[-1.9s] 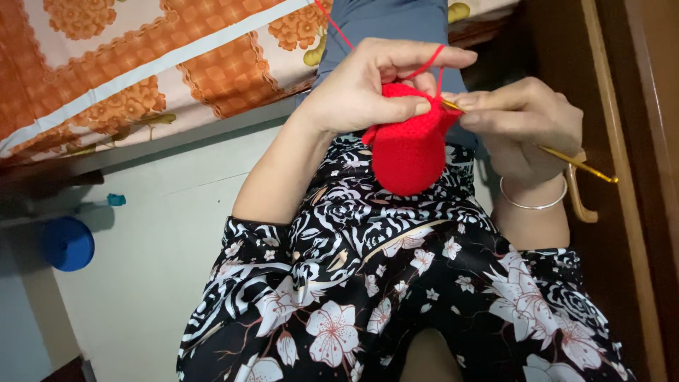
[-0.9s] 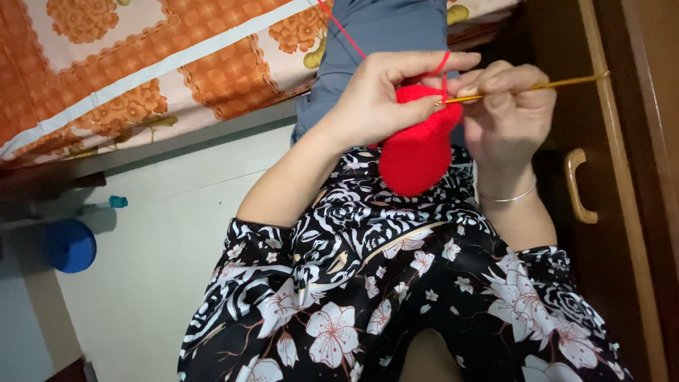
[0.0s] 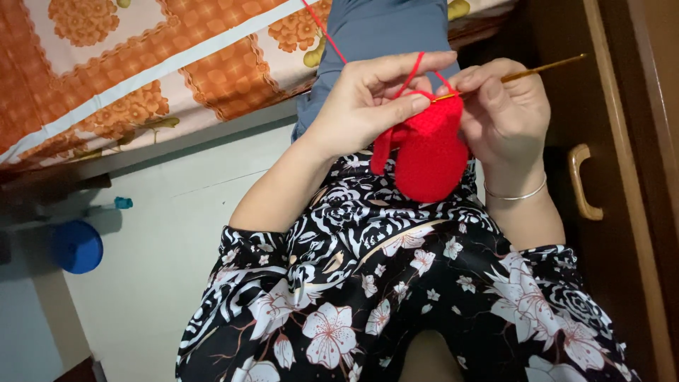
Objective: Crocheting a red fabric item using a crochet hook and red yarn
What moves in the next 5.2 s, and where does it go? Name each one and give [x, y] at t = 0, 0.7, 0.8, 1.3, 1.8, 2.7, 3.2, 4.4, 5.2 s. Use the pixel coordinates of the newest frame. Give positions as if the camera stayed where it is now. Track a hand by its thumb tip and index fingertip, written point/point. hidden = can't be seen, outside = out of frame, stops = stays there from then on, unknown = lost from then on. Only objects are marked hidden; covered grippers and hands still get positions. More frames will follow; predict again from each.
red crochet piece: [426, 146] [426, 146] [425, 145] [423, 132] [424, 142] [424, 139] [411, 139] [426, 134] [413, 148]
gold crochet hook: [507, 77] [539, 79] [542, 84] [512, 126] [522, 131] [509, 116] [486, 132] [507, 107] [545, 117]
left hand: [424, 106]/[444, 59] [418, 103]/[439, 59] [419, 103]/[438, 58] [420, 95]/[433, 45] [434, 94]/[442, 47] [423, 93]/[440, 54] [422, 96]/[440, 47] [439, 95]/[437, 34] [423, 114]/[452, 76]
right hand: [493, 84]/[472, 87] [494, 89]/[483, 92] [492, 89]/[483, 92] [451, 100]/[452, 88] [480, 114]/[476, 101] [457, 96]/[459, 84] [446, 108]/[448, 99] [462, 95]/[466, 88] [492, 106]/[492, 105]

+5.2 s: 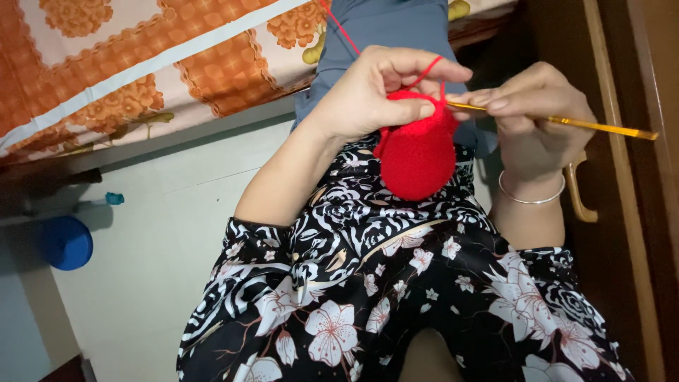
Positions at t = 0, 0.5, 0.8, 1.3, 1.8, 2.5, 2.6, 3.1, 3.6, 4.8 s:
red crochet piece: [417, 147] [427, 139] [428, 138] [429, 145] [429, 145] [432, 140] [435, 143] [425, 132] [421, 140] [439, 143]
gold crochet hook: [550, 119] [520, 92] [513, 96] [517, 75] [531, 78] [499, 131] [507, 130] [546, 107] [536, 125] [545, 90]
left hand: [428, 114]/[458, 76] [441, 101]/[464, 53] [448, 101]/[463, 51] [427, 103]/[448, 63] [425, 99]/[443, 61] [442, 107]/[444, 54] [444, 106]/[448, 54] [428, 93]/[453, 53] [421, 91]/[442, 57] [434, 98]/[458, 62]
right hand: [497, 107]/[497, 106] [494, 93]/[494, 86] [480, 101]/[476, 83] [490, 84]/[479, 82] [486, 88]/[486, 84] [460, 87]/[461, 81] [467, 91]/[469, 86] [496, 99]/[500, 92] [487, 106]/[486, 100] [512, 85]/[503, 80]

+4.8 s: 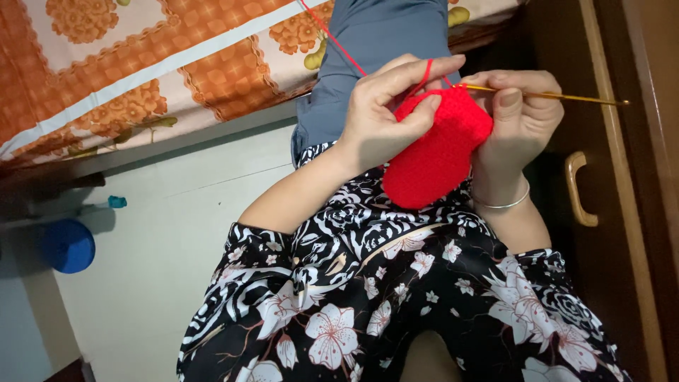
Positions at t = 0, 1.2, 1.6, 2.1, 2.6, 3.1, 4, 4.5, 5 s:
gold crochet hook: [541, 94] [542, 107] [546, 112] [549, 113] [538, 136] [514, 154] [532, 127] [524, 133] [530, 135]
left hand: [432, 102]/[455, 66] [441, 108]/[462, 84] [442, 120]/[463, 83] [440, 117]/[458, 87] [435, 108]/[455, 84] [439, 105]/[454, 67] [437, 113]/[457, 70] [439, 120]/[458, 68] [435, 113]/[458, 57]
right hand: [509, 89]/[500, 84] [499, 112]/[494, 105] [511, 113]/[505, 110] [502, 114]/[496, 113] [474, 123]/[481, 120] [470, 120]/[474, 123] [493, 122]/[497, 111] [481, 124]/[488, 116] [485, 119]/[488, 117]

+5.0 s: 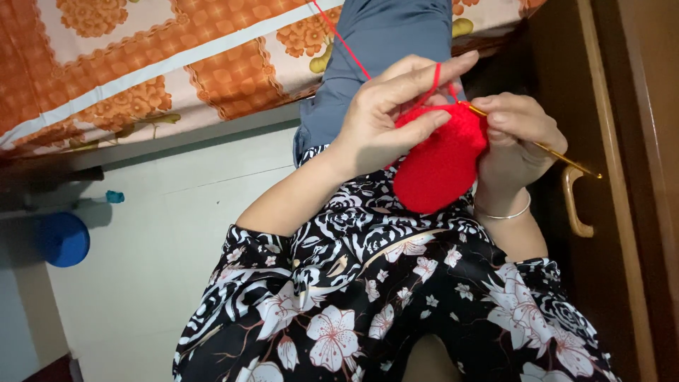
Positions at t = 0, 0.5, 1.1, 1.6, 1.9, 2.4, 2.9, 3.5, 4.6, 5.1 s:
red crochet piece: [441, 158] [442, 162] [442, 160] [438, 159] [441, 162] [434, 142] [434, 149] [421, 153] [431, 154] [430, 153]
gold crochet hook: [534, 142] [533, 145] [535, 132] [530, 139] [528, 118] [499, 81] [529, 122] [556, 132] [513, 84] [518, 88]
left hand: [441, 118]/[467, 63] [447, 133]/[467, 79] [451, 122]/[471, 73] [447, 120]/[464, 68] [452, 124]/[465, 67] [443, 96]/[459, 71] [453, 112]/[462, 51] [440, 120]/[468, 75] [422, 112]/[447, 67] [429, 118]/[449, 61]
right hand: [490, 126]/[493, 123] [499, 127]/[500, 122] [498, 119]/[502, 109] [487, 119]/[515, 123] [491, 107]/[515, 110] [495, 77]/[495, 83] [480, 106]/[507, 103] [499, 132]/[503, 122] [486, 87]/[489, 86] [493, 92]/[495, 89]

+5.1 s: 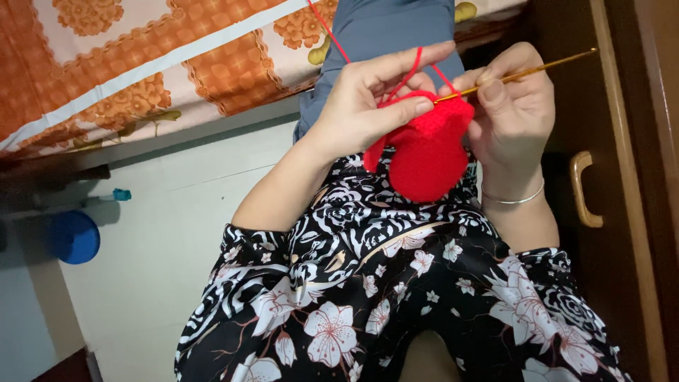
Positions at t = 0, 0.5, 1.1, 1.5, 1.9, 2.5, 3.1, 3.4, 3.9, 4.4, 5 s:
red crochet piece: [426, 146] [424, 143] [424, 132] [434, 143] [418, 136] [431, 135] [430, 131] [421, 141] [416, 139] [429, 139] [427, 144]
gold crochet hook: [516, 75] [541, 85] [522, 127] [512, 132] [543, 101] [502, 81] [519, 106] [544, 110] [522, 72] [511, 76] [521, 76]
left hand: [425, 111]/[443, 50] [421, 108]/[442, 50] [431, 95]/[440, 37] [442, 103]/[454, 50] [427, 93]/[445, 67] [444, 90]/[462, 70] [444, 97]/[446, 25] [431, 103]/[450, 41] [436, 101]/[462, 53] [435, 102]/[456, 37] [425, 96]/[445, 47]
right hand: [489, 81]/[491, 77] [497, 86]/[512, 81] [460, 102]/[468, 97] [478, 106]/[478, 106] [510, 97]/[519, 91] [483, 72]/[480, 55] [471, 93]/[475, 87] [490, 99]/[491, 83] [509, 81]/[509, 68] [485, 76]/[478, 71] [506, 82]/[491, 82]

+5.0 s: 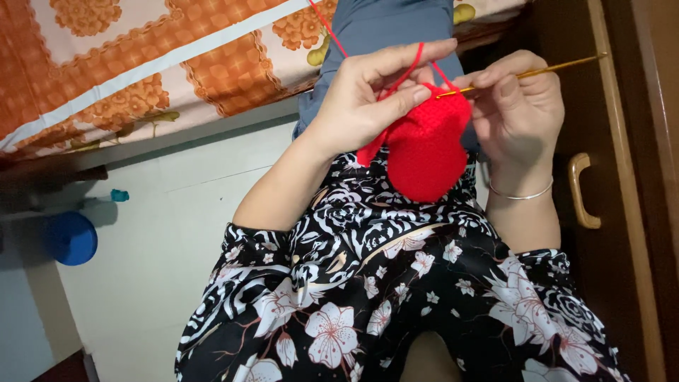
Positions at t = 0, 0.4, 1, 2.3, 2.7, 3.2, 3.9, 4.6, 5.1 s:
gold crochet hook: [521, 75] [541, 77] [523, 137] [533, 144] [542, 97] [520, 101] [495, 76] [536, 117] [541, 80]
left hand: [424, 95]/[445, 47] [422, 96]/[444, 47] [434, 96]/[445, 42] [430, 101]/[450, 57] [428, 91]/[450, 59] [435, 96]/[453, 51] [439, 96]/[461, 72] [436, 105]/[453, 40] [435, 113]/[462, 60]
right hand: [505, 82]/[490, 82] [517, 81]/[503, 84] [477, 104]/[473, 96] [492, 111]/[494, 118] [531, 100]/[513, 96] [495, 91]/[490, 82] [494, 77]/[490, 59] [483, 99]/[489, 100] [516, 83]/[512, 82]

